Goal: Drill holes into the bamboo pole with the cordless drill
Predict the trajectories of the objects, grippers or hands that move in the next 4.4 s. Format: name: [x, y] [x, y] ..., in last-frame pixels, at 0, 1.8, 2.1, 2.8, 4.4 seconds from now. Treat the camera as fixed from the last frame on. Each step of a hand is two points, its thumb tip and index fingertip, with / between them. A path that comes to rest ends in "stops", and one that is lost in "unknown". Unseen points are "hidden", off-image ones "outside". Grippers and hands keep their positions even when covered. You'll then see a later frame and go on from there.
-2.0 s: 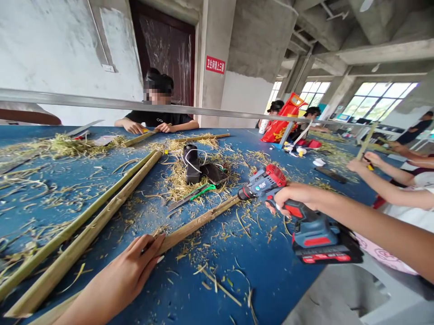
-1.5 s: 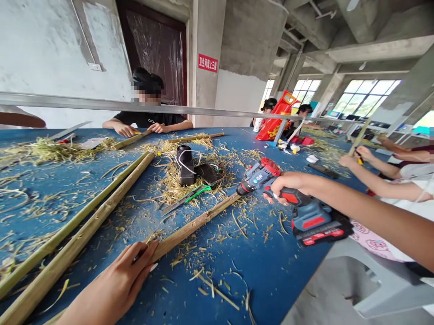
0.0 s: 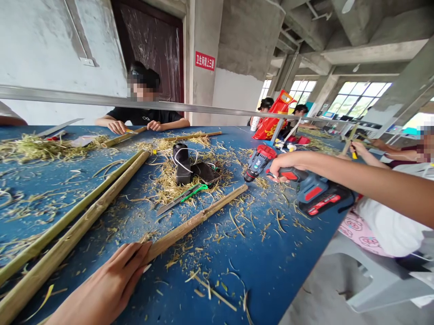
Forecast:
red and blue cordless drill: [290, 176] [302, 199] [336, 198] [287, 203] [272, 175]
tan bamboo pole: [151, 252] [160, 249] [157, 245] hidden [150, 250]
left hand: [143, 268]/[153, 247] [130, 268]/[162, 243] [131, 266]/[160, 239] unknown
right hand: [273, 179]/[278, 181] [288, 197]/[287, 196] [314, 192]/[306, 191] [270, 197]/[266, 195] [251, 183]/[252, 178]

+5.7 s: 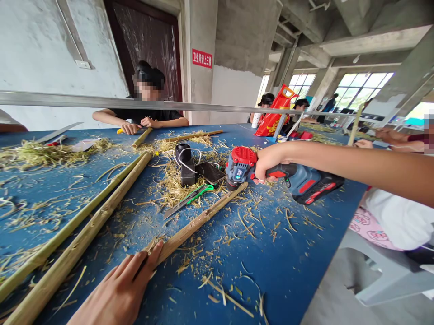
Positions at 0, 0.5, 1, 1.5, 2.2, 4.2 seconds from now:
red and blue cordless drill: [278, 172] [278, 171] [277, 171] [277, 171] [276, 170] [311, 218]
tan bamboo pole: [160, 254] [161, 253] [161, 253] [162, 253] [161, 253] [158, 264]
left hand: [137, 278]/[167, 244] [138, 277]/[161, 247] [135, 278]/[160, 248] [137, 278]/[161, 247] [137, 279]/[160, 247] [131, 287]/[165, 250]
right hand: [261, 186]/[260, 182] [261, 185]/[260, 181] [260, 184]/[260, 179] [260, 185]/[260, 181] [260, 184]/[260, 182] [287, 219]/[281, 217]

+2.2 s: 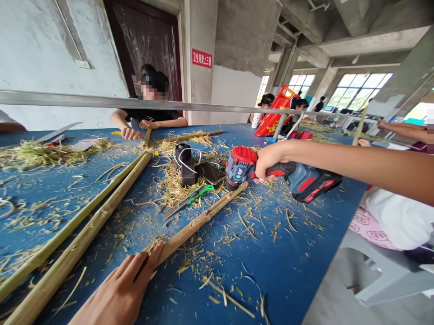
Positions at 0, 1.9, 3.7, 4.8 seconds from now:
red and blue cordless drill: [277, 171] [312, 218] [291, 199] [289, 194]
tan bamboo pole: [161, 254] [159, 264] hidden [162, 263]
left hand: [137, 280]/[161, 248] [131, 288]/[166, 251] unknown
right hand: [261, 185]/[261, 182] [289, 220]/[282, 217] [270, 210]/[269, 207] [269, 207]/[267, 204]

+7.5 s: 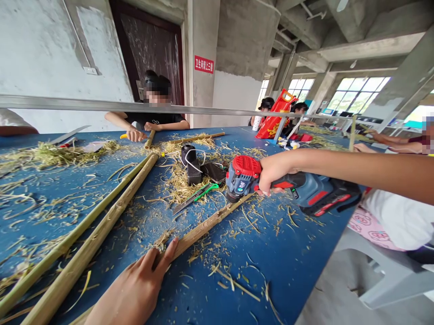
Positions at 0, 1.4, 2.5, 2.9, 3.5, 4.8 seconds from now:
red and blue cordless drill: [283, 183] [282, 181] [310, 232] [385, 261] [355, 289] [305, 271]
tan bamboo pole: [172, 252] [173, 252] [169, 259] [167, 256] [92, 324] outside
left hand: [148, 273]/[178, 240] [146, 274]/[179, 240] [149, 274]/[178, 243] [153, 269]/[178, 238] [167, 274]/[180, 245] [161, 276]/[180, 246]
right hand: [266, 195]/[266, 194] [266, 196]/[265, 194] [291, 234]/[286, 229] [343, 247]/[337, 241] [309, 265]/[302, 256] [277, 267]/[269, 261]

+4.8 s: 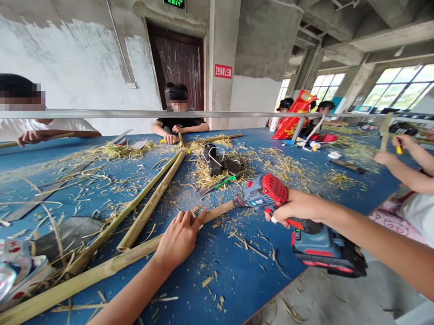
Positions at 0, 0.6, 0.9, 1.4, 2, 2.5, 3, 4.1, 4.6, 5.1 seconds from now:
red and blue cordless drill: [296, 222] [293, 207] [284, 189] [277, 187] [290, 189] [284, 187] [282, 193] [299, 200] [300, 206] [335, 241]
tan bamboo pole: [146, 248] [153, 248] [154, 245] [160, 239] [169, 242] [165, 245] [160, 249] [163, 250] [163, 249] [170, 245]
left hand: [195, 227]/[207, 211] [193, 228]/[208, 212] [197, 224]/[207, 211] [191, 225]/[204, 212] [195, 234]/[210, 218] [195, 234]/[209, 219] [195, 236]/[210, 220] [196, 235]/[210, 220] [195, 235]/[209, 218] [187, 239]/[200, 222]
right hand: [276, 220]/[271, 217] [277, 210]/[273, 208] [267, 198]/[264, 196] [261, 195]/[260, 193] [275, 198]/[274, 197] [267, 197]/[269, 193] [264, 203]/[261, 197] [281, 206]/[277, 205] [282, 209]/[277, 209] [311, 228]/[301, 218]

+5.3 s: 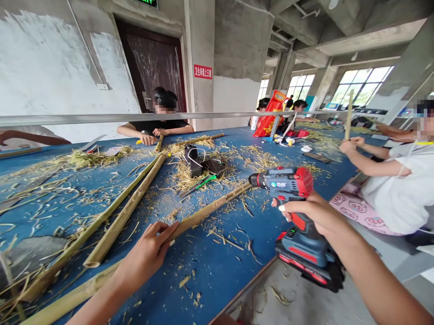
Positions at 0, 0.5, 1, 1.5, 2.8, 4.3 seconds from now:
red and blue cordless drill: [301, 223] [298, 222] [292, 235] [282, 235] [278, 229] [261, 197]
left hand: [169, 240]/[180, 223] [166, 241]/[176, 223] [144, 258]/[157, 236] [159, 253]/[172, 233] [166, 249]/[179, 231] [163, 249]/[176, 231]
right hand: [283, 209]/[278, 204] [280, 214]/[270, 210] [275, 227]/[267, 222] [266, 230]/[261, 226] [264, 225]/[257, 222] [251, 200]/[245, 201]

